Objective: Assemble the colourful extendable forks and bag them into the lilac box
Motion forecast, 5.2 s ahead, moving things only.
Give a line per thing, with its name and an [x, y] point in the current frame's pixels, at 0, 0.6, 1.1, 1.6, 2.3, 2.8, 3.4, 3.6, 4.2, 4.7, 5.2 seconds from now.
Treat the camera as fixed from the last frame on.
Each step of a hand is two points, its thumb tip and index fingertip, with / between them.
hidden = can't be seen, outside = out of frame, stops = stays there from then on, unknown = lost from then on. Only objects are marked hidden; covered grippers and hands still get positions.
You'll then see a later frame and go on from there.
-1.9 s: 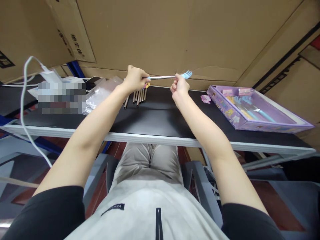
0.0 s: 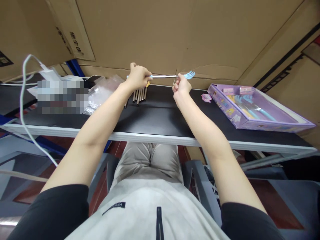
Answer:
blue extendable fork: [165, 77] [166, 88] [166, 97] stops
clear plastic sleeve bag: hidden hidden hidden hidden hidden hidden hidden hidden [109, 85] [115, 81] [123, 70]
left hand: [153, 80]/[153, 83] [166, 91]/[164, 85] [166, 97]/[164, 98] [169, 96]/[166, 96] [148, 94]/[149, 93] [129, 83]/[129, 83] [126, 80]/[122, 80] [125, 77]/[118, 84] [127, 82]/[113, 89] [117, 74]/[113, 79] [117, 65]/[117, 63]
right hand: [179, 68]/[177, 77] [170, 77]/[172, 83] [172, 92]/[170, 93] [175, 95]/[172, 95] [170, 96]/[169, 96] stops

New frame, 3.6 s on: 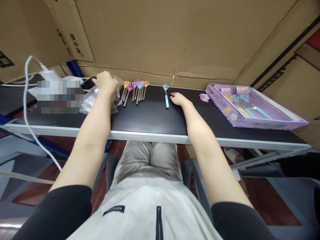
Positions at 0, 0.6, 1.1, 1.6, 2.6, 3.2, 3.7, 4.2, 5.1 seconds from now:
clear plastic sleeve bag: hidden [109, 85] [115, 81] [122, 71] [119, 65] [137, 84] [139, 87] [142, 93] [149, 93]
left hand: [125, 77]/[117, 84] [126, 83]/[112, 89] [117, 75]/[113, 80] [117, 65]/[117, 63] [126, 71]/[120, 67] [120, 70]/[119, 73] unknown
right hand: [170, 97]/[170, 94] [171, 97]/[170, 94] [171, 97]/[170, 94] [170, 97]/[170, 94] [144, 95]/[143, 91] [167, 93]/[159, 90] [163, 93]/[160, 90] [164, 95]/[161, 92] [177, 101]/[176, 94]

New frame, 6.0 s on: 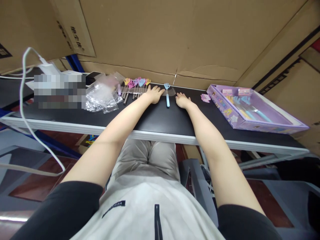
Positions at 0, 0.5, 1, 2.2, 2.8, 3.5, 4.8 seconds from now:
blue extendable fork: [167, 95] [167, 95] [170, 95] [173, 93] [175, 93] [184, 89] [188, 96]
right hand: [177, 96]/[177, 93] [176, 96]/[174, 98] [170, 100]/[171, 100] [179, 96]/[178, 95] [178, 97]/[178, 95] [185, 91]/[185, 90] [186, 96]/[185, 96]

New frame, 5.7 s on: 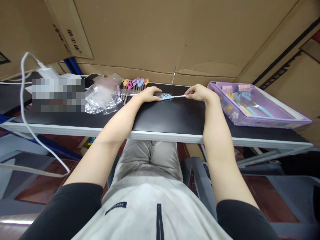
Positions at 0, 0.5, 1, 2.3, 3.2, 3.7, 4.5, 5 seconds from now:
blue extendable fork: [184, 96] [178, 97] [175, 96] [173, 95] [164, 94] [157, 93] [155, 93] [151, 93]
left hand: [161, 100]/[163, 92] [161, 101]/[163, 94] [161, 101]/[163, 95] [160, 100]/[159, 88] [157, 96]/[158, 93] stops
right hand: [184, 97]/[184, 97] [174, 98]/[177, 97] [173, 99]/[172, 97] [170, 97]/[171, 96] [168, 96]/[168, 95] [172, 96]/[172, 94] [175, 95]/[174, 95] [171, 96]/[172, 96]

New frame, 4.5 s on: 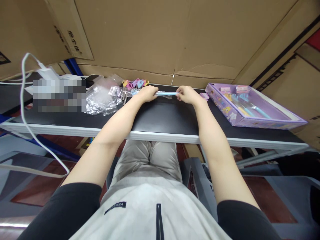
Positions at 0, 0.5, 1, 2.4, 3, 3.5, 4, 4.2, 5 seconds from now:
clear plastic sleeve bag: [147, 93] [148, 94] [148, 94] [158, 94] stops
left hand: [154, 96]/[156, 95] [156, 97]/[158, 96] [156, 97]/[158, 96] [163, 99]/[165, 100] [159, 103]/[167, 101] [154, 94]/[160, 92] [151, 96]/[151, 95] [151, 96]/[150, 95] [157, 94]/[155, 96]
right hand: [174, 96]/[174, 96] [170, 97]/[171, 97] [170, 98]/[169, 97] [164, 107]/[170, 107] [163, 107]/[167, 110] [163, 110]/[164, 111] [159, 111]/[161, 111] [163, 106]/[162, 108] [171, 102]/[170, 97]

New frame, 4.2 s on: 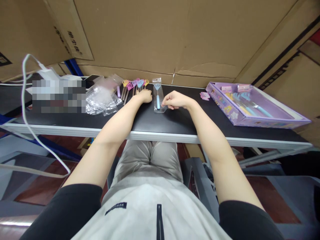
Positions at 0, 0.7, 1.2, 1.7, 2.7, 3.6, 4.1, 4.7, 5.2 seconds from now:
small pink label card: [205, 96] [205, 96] [205, 96] [205, 94] [205, 91] [194, 92] [194, 89] stops
left hand: [151, 96]/[150, 94] [157, 94]/[155, 95] [150, 97]/[150, 95] [149, 97]/[150, 95] [150, 98]/[150, 95] [150, 97]/[151, 95] [162, 97]/[155, 93] [158, 99]/[156, 96] [155, 97]/[155, 97]
right hand: [163, 106]/[163, 107] [172, 101]/[170, 97] [202, 94]/[204, 89] unknown

